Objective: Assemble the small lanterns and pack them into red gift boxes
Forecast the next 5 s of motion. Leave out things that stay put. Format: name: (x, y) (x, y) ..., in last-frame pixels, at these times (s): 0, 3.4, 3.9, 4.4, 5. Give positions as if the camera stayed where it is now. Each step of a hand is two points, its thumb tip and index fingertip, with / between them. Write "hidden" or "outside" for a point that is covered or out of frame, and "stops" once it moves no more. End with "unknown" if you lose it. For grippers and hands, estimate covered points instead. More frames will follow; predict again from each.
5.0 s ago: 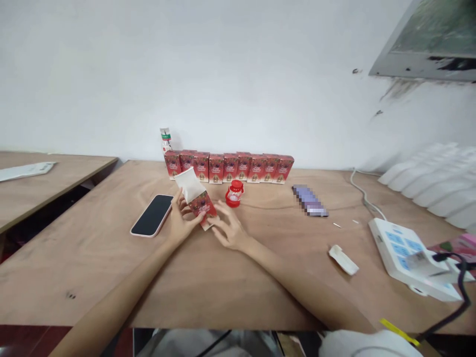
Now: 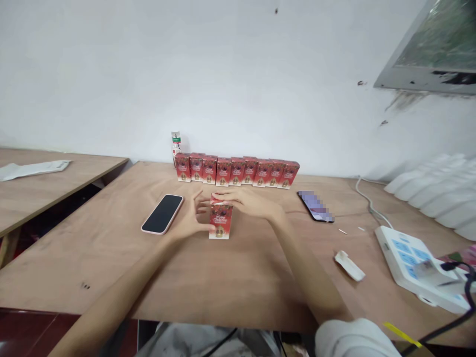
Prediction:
red gift box: (220, 218) (293, 173) (285, 173) stops
red gift box: (183, 167) (175, 164) (165, 163) (185, 182) (223, 217)
row of red gift boxes: (244, 172) (235, 168) (227, 168) stops
left hand: (212, 222)/(200, 188) (183, 166)/(181, 167) (176, 172)/(168, 166) unknown
right hand: (224, 201)/(208, 199) (305, 156)/(298, 165) (297, 170)/(294, 171) (265, 198)/(268, 193) (241, 212)/(235, 203)

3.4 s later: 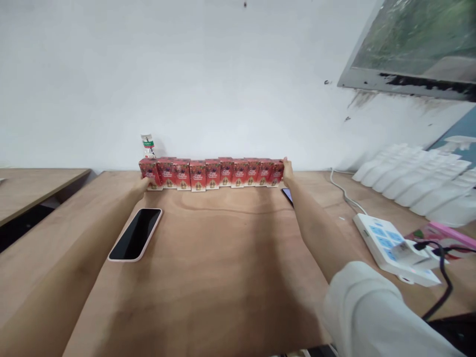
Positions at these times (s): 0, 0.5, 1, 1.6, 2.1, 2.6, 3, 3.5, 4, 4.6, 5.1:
red gift box: (150, 174) (137, 173) (163, 193) (211, 230) (210, 229) (208, 229) (210, 230) (175, 203) (183, 218) (191, 224) (190, 223)
small red lantern: hidden hidden hidden hidden hidden hidden hidden (247, 204) (252, 219) stops
left hand: (160, 175)/(158, 176) (152, 182)/(142, 176) unknown
right hand: (286, 155)/(280, 164) (280, 169)/(277, 170) (253, 201)/(255, 196) (230, 222)/(222, 211) (240, 220)/(231, 216) (225, 229)/(224, 226) (227, 225)/(229, 228) (267, 199)/(265, 204) (253, 210)/(253, 205) (216, 253)/(209, 246) (210, 260)/(204, 250)

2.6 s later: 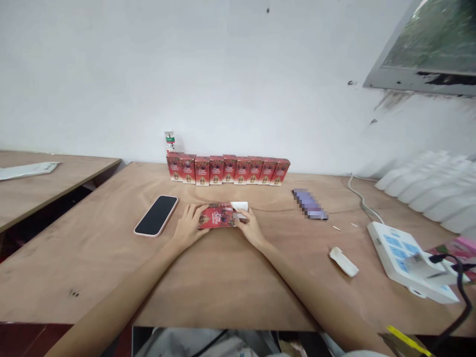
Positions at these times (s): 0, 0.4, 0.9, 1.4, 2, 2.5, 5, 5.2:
red gift box: (217, 216) (218, 217) (190, 191) (196, 204) (202, 209) (202, 209) (138, 169) (138, 169)
small red lantern: hidden hidden (255, 198) (257, 211) (258, 210) (258, 210) (258, 207) (251, 207)
left hand: (207, 227)/(209, 207) (207, 225)/(210, 209) (190, 200)/(181, 195) (197, 204)/(200, 203) (209, 212)/(207, 213) (204, 207)/(207, 210) unknown
right hand: (232, 219)/(231, 216) (234, 215)/(236, 218) (274, 195)/(272, 200) (259, 204)/(260, 199) (222, 237)/(217, 230) (216, 242)/(212, 233) (246, 210)/(271, 199) (244, 212)/(258, 202)

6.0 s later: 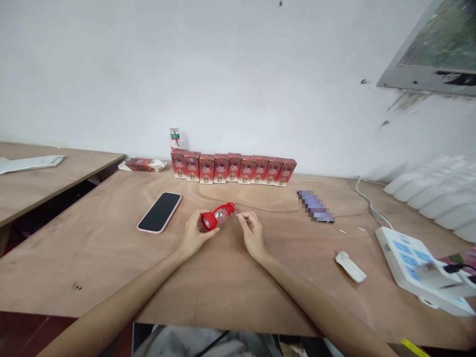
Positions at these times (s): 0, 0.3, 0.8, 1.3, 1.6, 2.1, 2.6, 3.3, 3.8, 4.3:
small red lantern: (218, 215) (215, 213) (215, 222) (220, 223) (223, 224) (220, 221) (200, 210) (212, 221) stops
left hand: (219, 229)/(211, 216) (215, 222)/(206, 212) (211, 216)/(204, 216) (215, 221)/(209, 219) (224, 231)/(215, 223) (220, 224)/(211, 220) (208, 214)/(196, 206) (214, 227)/(214, 213) (214, 228)/(215, 218) (217, 226)/(217, 218)
right hand: (240, 216)/(237, 220) (237, 218)/(238, 224) (240, 214)/(235, 216) (232, 220)/(233, 211) (234, 218)/(232, 218) unknown

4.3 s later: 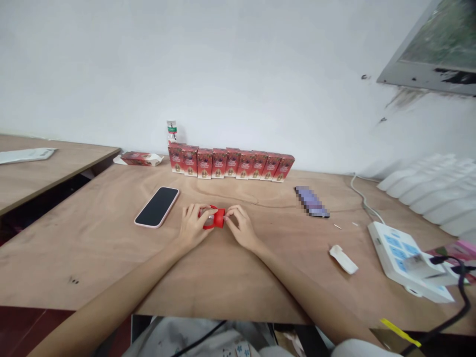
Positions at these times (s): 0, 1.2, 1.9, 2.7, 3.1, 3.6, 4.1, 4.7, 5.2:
small red lantern: (213, 218) (221, 193) (221, 193) (220, 193) (220, 193) (220, 193) (220, 194) (223, 194) (217, 189)
small white battery cover: hidden hidden hidden hidden hidden hidden hidden (232, 192) (264, 200)
left hand: (215, 220)/(215, 213) (220, 200)/(223, 189) (224, 196)/(225, 188) (219, 194)/(224, 192) (220, 195)/(224, 192) (220, 195)/(222, 190) (222, 197)/(221, 192) (223, 198)/(221, 191) (218, 194)/(214, 186)
right hand: (226, 217)/(225, 221) (245, 193)/(241, 195) (228, 197)/(228, 198) (229, 198)/(227, 201) (229, 198)/(227, 200) (229, 195)/(227, 195) (229, 197)/(227, 198) (235, 193)/(232, 196) (266, 199)/(265, 199)

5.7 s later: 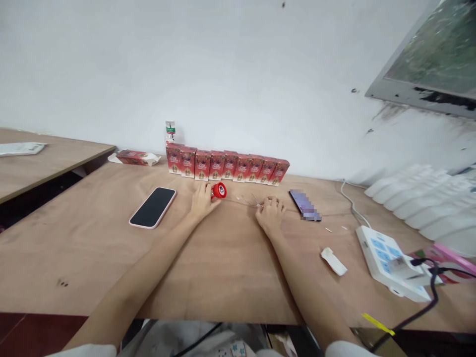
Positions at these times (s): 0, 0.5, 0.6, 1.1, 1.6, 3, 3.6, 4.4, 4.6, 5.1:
small red lantern: (216, 191) (218, 194) (221, 198) (226, 204) (228, 204) (227, 203) (226, 200) (221, 192) (207, 185) (198, 179)
left hand: (217, 198)/(215, 186) (221, 201)/(219, 189) (223, 203)/(222, 192) (228, 209)/(228, 200) (229, 208)/(230, 200) (226, 207)/(228, 200) (229, 204)/(236, 202) (224, 201)/(232, 200) (215, 196)/(222, 195) (211, 194)/(218, 189)
right hand: (261, 208)/(260, 205) (256, 205)/(254, 204) (250, 204)/(248, 202) (234, 207)/(231, 209) (236, 207)/(235, 208) (240, 202)/(242, 206) (240, 205)/(239, 206) (246, 206)/(243, 204) (228, 213)/(232, 204) (230, 201)/(233, 193)

